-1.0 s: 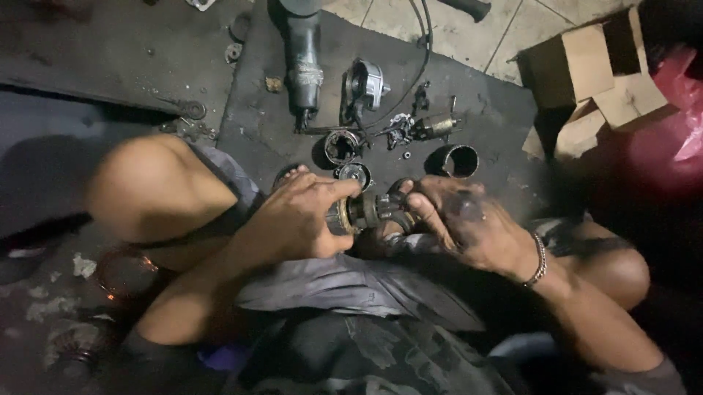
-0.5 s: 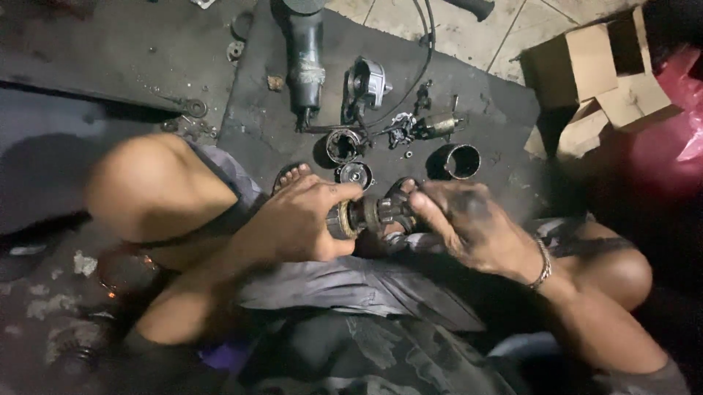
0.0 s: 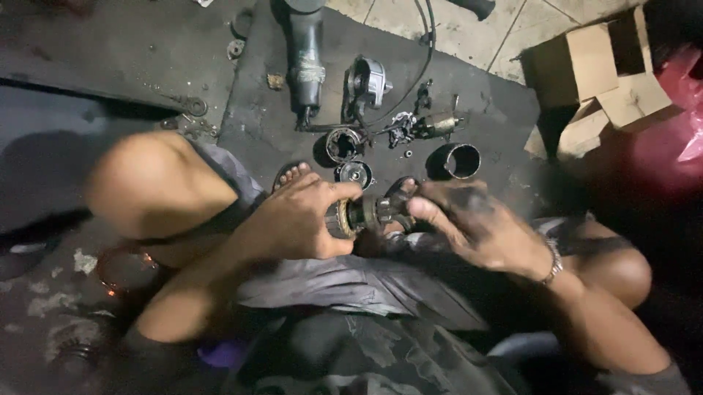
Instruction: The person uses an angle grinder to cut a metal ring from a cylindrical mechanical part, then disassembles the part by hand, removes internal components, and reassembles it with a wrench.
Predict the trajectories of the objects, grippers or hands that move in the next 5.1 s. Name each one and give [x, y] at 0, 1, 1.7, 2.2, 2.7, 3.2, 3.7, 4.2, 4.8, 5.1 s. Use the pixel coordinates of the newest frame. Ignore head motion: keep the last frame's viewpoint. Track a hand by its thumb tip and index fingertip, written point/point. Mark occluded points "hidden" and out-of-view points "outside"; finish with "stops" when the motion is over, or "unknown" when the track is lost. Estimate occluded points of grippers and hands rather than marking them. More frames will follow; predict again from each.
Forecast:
starter motor armature with pinion gear: [347, 217] [347, 213] [346, 217] [347, 217] [346, 215] [348, 215] [348, 215] [347, 211] [347, 208] [342, 201]
small brass bushing: hidden hidden hidden [406, 205] [421, 202] [407, 204] hidden hidden hidden hidden
left hand: [352, 247]/[359, 193] [349, 242]/[357, 193] [345, 243]/[360, 198] [349, 245]/[358, 198] [351, 242]/[365, 196] [351, 244]/[361, 195] [351, 240]/[358, 188] [351, 238]/[358, 192] [354, 235]/[364, 192] [352, 227]/[357, 181]
right hand: [414, 220]/[407, 196] [426, 210]/[425, 207] [414, 213]/[412, 213] [423, 211]/[432, 219] [420, 209]/[416, 203] [422, 202]/[422, 220] [415, 192]/[423, 215] [411, 206]/[412, 203] [413, 200]/[427, 216] [445, 175]/[444, 199]

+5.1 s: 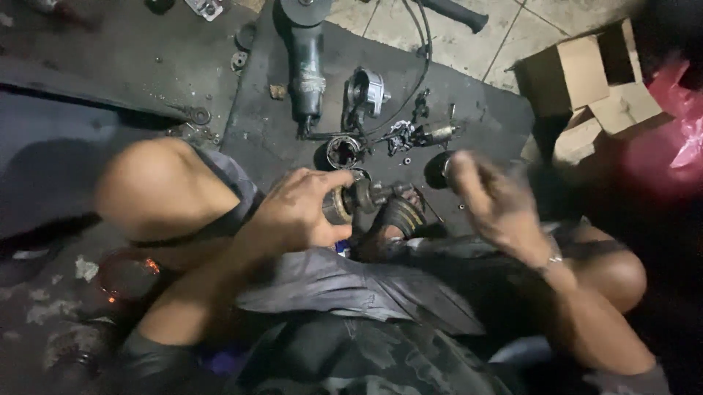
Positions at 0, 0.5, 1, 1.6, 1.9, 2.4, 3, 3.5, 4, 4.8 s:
starter motor armature with pinion gear: [343, 204] [344, 210] [347, 216] [338, 194] [315, 134] [337, 107] [338, 118] [307, 91] [314, 95] [325, 99]
small brass bushing: hidden [420, 191] [433, 179] [446, 167] [432, 165] [399, 161] [381, 158] [366, 155] [376, 170] [381, 169]
left hand: [353, 229]/[358, 185] [354, 231]/[359, 194] [358, 239]/[367, 197] [361, 225]/[350, 177] [329, 104]/[330, 119] [352, 73]/[357, 90] [357, 97]/[367, 104] [321, 61]/[341, 70] [337, 74]/[344, 74] [349, 93]/[341, 68]
right hand: [442, 178]/[441, 202] [417, 199]/[418, 185] [423, 203]/[420, 203] [427, 190]/[438, 176] [387, 192]/[399, 180] [399, 172]/[411, 151] [408, 185]/[405, 181] [359, 159]/[367, 154] [365, 169]/[371, 172] [383, 170]/[376, 187]

